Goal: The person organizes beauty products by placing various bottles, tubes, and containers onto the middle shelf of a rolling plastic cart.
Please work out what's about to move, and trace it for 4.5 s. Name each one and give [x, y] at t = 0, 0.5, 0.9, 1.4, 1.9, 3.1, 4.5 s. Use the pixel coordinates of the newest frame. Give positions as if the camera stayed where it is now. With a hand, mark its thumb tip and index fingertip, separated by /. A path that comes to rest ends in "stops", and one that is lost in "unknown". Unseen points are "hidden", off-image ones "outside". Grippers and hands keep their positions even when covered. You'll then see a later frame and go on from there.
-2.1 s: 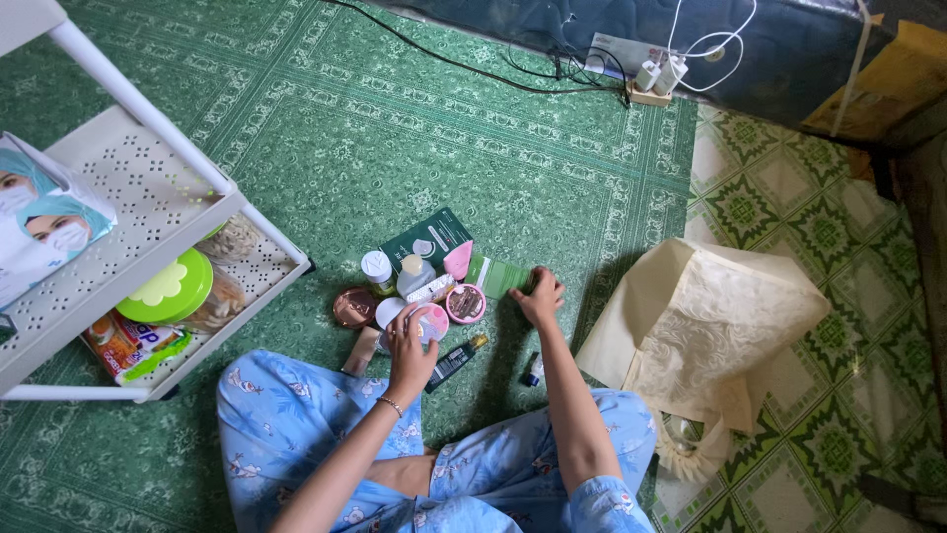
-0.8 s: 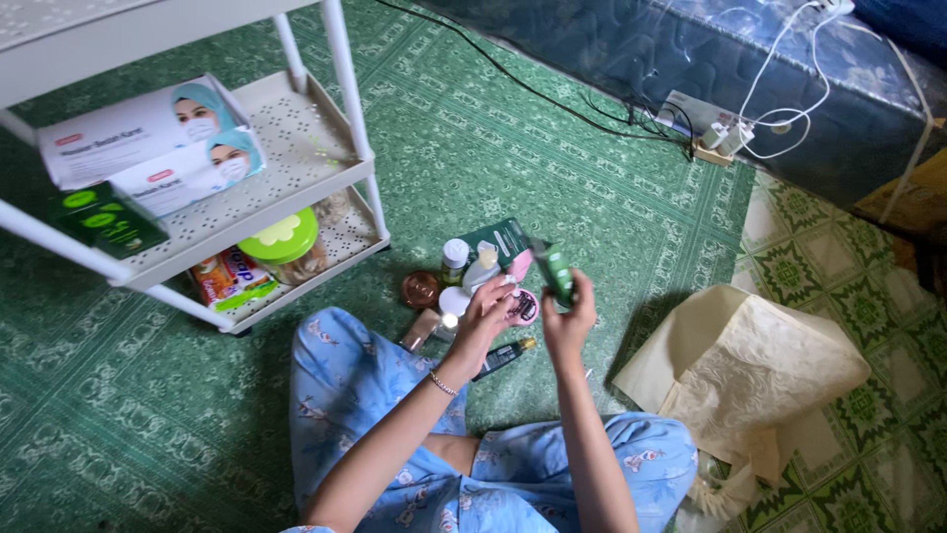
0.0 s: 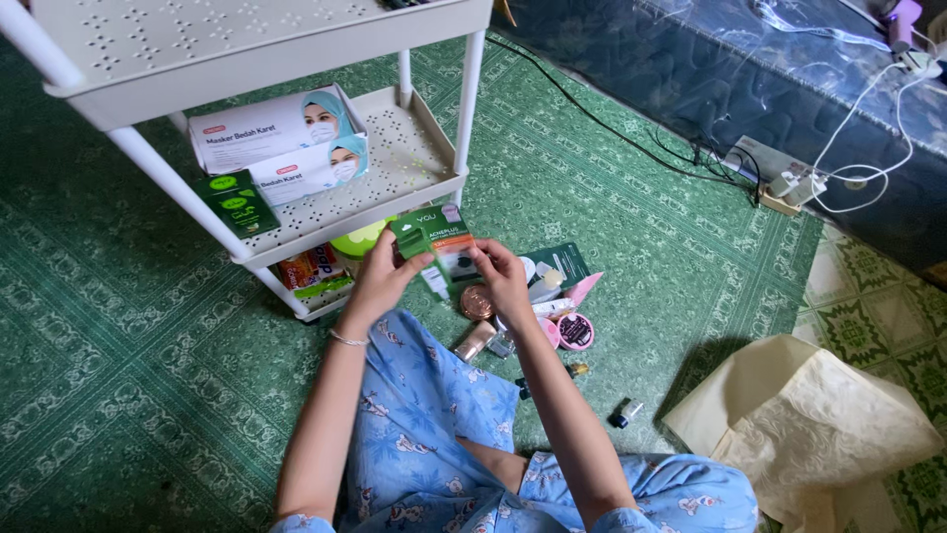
green and orange skincare box: [435, 246] [377, 201] [348, 181] [303, 183] [295, 186] [304, 192] [315, 189]
left hand: [430, 257]/[415, 234] [372, 211]/[361, 186] [291, 190]/[266, 167] [260, 237]/[235, 239] [259, 238]/[218, 236] [270, 246]/[238, 240] [294, 255]/[268, 248]
right hand: [472, 251]/[463, 247] [419, 205]/[414, 200] [386, 156]/[372, 149] [333, 165]/[321, 162] [321, 162]/[329, 134] [331, 173]/[342, 139] [362, 168]/[379, 150]

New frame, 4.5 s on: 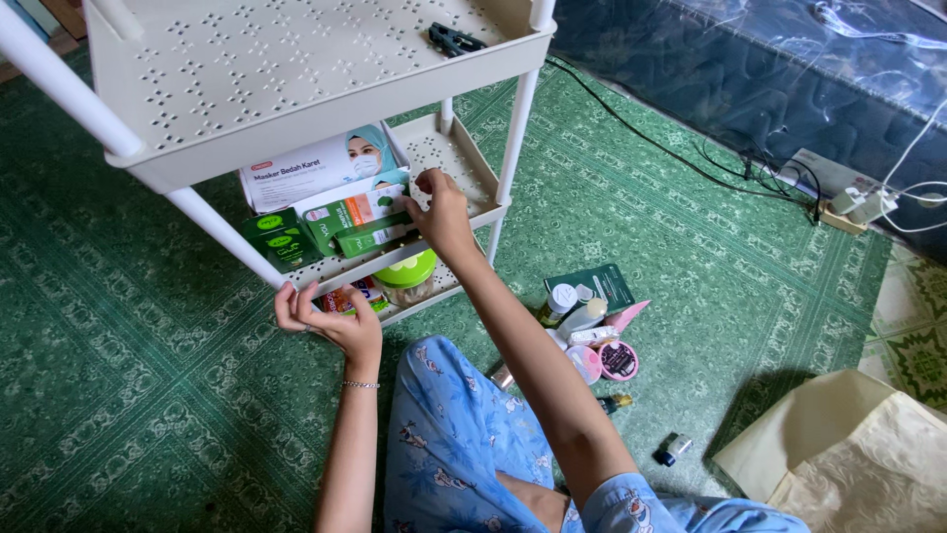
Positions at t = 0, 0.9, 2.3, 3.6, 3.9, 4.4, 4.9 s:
dark green NPURE sheet mask packet: [592, 287] [592, 287] [576, 294] [507, 226] [468, 212] [457, 158] [432, 163]
left hand: [336, 289]/[311, 285] [536, 278]/[533, 258] [561, 302]/[565, 285] [504, 261]/[502, 251] [460, 240]/[453, 224] [424, 255]/[412, 230] [420, 261]/[417, 235]
right hand: [404, 199]/[421, 181] [614, 236]/[625, 222] [612, 292]/[617, 288] [557, 282]/[566, 266] [510, 256]/[519, 229] [475, 191]/[489, 156] [454, 197]/[469, 154]

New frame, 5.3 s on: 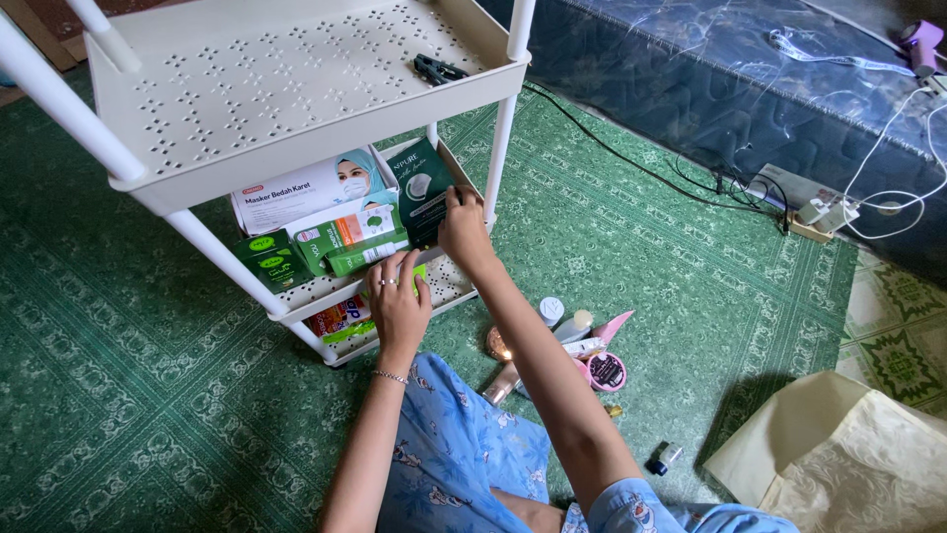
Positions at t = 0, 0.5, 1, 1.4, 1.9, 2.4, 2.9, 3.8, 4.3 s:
left hand: [417, 275]/[413, 253] [417, 272]/[412, 250] [419, 275]/[415, 254] [417, 274]/[413, 253] [413, 273]/[411, 254] [419, 276]/[414, 255] [486, 300]/[486, 278] [585, 401]/[590, 386] [581, 424]/[584, 411]
right hand: [450, 222]/[450, 186] [422, 211]/[432, 191] [411, 205]/[414, 182] [405, 210]/[417, 188] [416, 219]/[414, 187] [457, 224]/[454, 204] [576, 288]/[575, 271] [631, 374]/[628, 365] [590, 414]/[587, 398]

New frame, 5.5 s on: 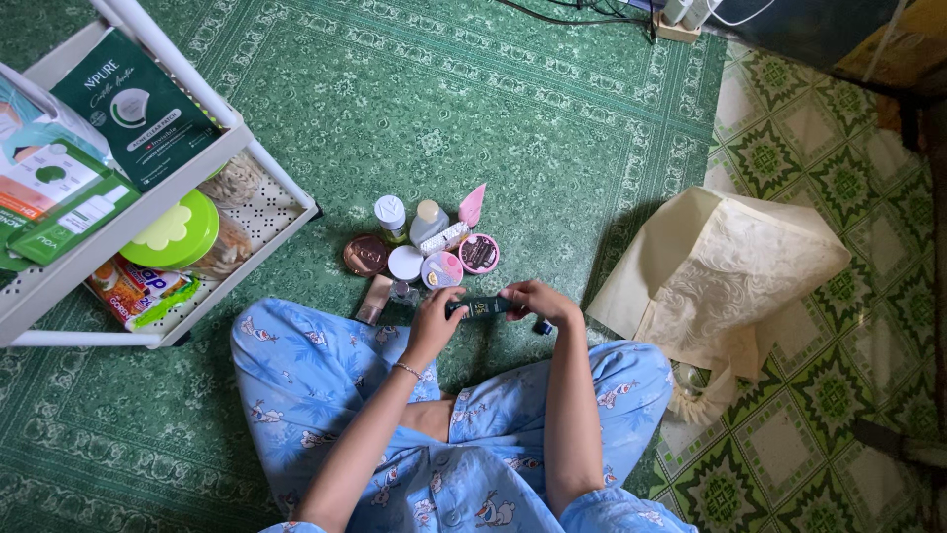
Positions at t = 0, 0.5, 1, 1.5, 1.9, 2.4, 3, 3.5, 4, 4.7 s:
dark tube with gold cap: [481, 306] [476, 305] [476, 302] [476, 300] [468, 304] [460, 305] [454, 311] stops
small clear bottle with dark blue cap: [545, 324] [544, 317] [526, 298] [493, 276] [482, 281] [472, 281] hidden hidden [436, 310] [436, 310]
green toner bottle with white cap: [391, 218] [391, 218] [391, 218] [391, 218] [391, 218] [391, 218] [387, 214] [392, 210] [315, 216] [127, 207]
left hand: [465, 309]/[461, 291] [465, 308]/[459, 303] [456, 314]/[458, 302] [453, 316]/[456, 302] [457, 316]/[458, 304] [453, 310]/[455, 299] [385, 277]/[387, 266] [355, 272]/[355, 261] [324, 256]/[272, 209] [244, 261]/[210, 198]
right hand: [504, 292]/[500, 302] [554, 290]/[577, 274] [519, 290]/[548, 281] [500, 278]/[498, 266] [476, 284]/[481, 269] [466, 291]/[475, 261] [389, 225]/[385, 174] [397, 215]/[391, 187] [329, 227]/[304, 158] outside/[6, 93]

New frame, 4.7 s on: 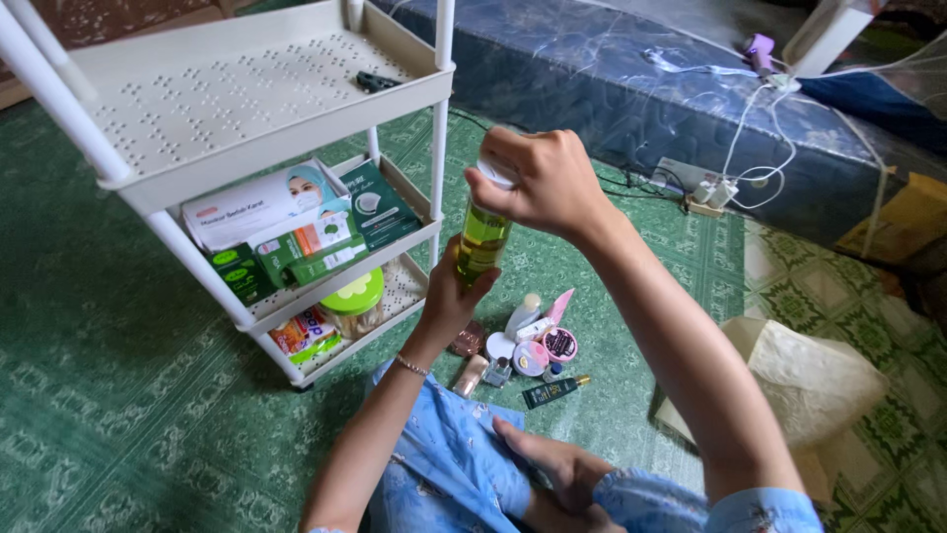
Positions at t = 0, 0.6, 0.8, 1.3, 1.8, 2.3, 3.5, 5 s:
green toner bottle with white cap: [485, 222] [385, 110] [328, 86] [260, 43] [187, 22] [125, 32] [119, 43] [119, 43]
left hand: [499, 270]/[480, 239] [407, 180]/[374, 138] [364, 157]/[328, 120] [313, 170]/[236, 144] [296, 179]/[251, 169] [291, 175]/[250, 162] [304, 176]/[267, 174] [495, 269]/[502, 257]
right hand: [471, 174]/[495, 166] [368, 83]/[385, 19] [316, 112]/[300, 22] [254, 23]/outside [168, 11]/outside [104, 33]/outside [227, 65]/outside [532, 246]/[525, 232]

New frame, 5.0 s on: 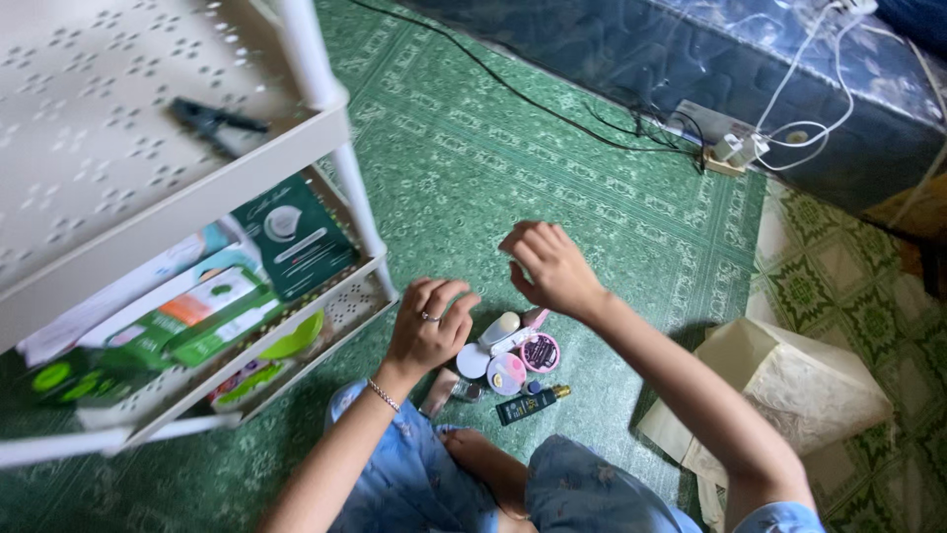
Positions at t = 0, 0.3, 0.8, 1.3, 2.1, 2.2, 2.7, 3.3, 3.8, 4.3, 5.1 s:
clear Ovale bottle with cream cap: [499, 330] [499, 330] [497, 330] [490, 315] [467, 304] [461, 305] [331, 273] outside outside outside outside
left hand: [465, 307]/[473, 297] [469, 311]/[475, 300] [465, 320]/[469, 306] [462, 323]/[465, 306] [472, 329]/[451, 297] [465, 332]/[445, 302] [352, 333]/[318, 282] [102, 295]/outside [105, 285]/[34, 274] stops
right hand: [516, 265]/[508, 248] [509, 322]/[501, 279] [513, 340]/[496, 315] [507, 322]/[503, 298] [477, 303]/[484, 267] [471, 296]/[475, 262] [377, 350]/[338, 243] [66, 93]/outside outside outside outside

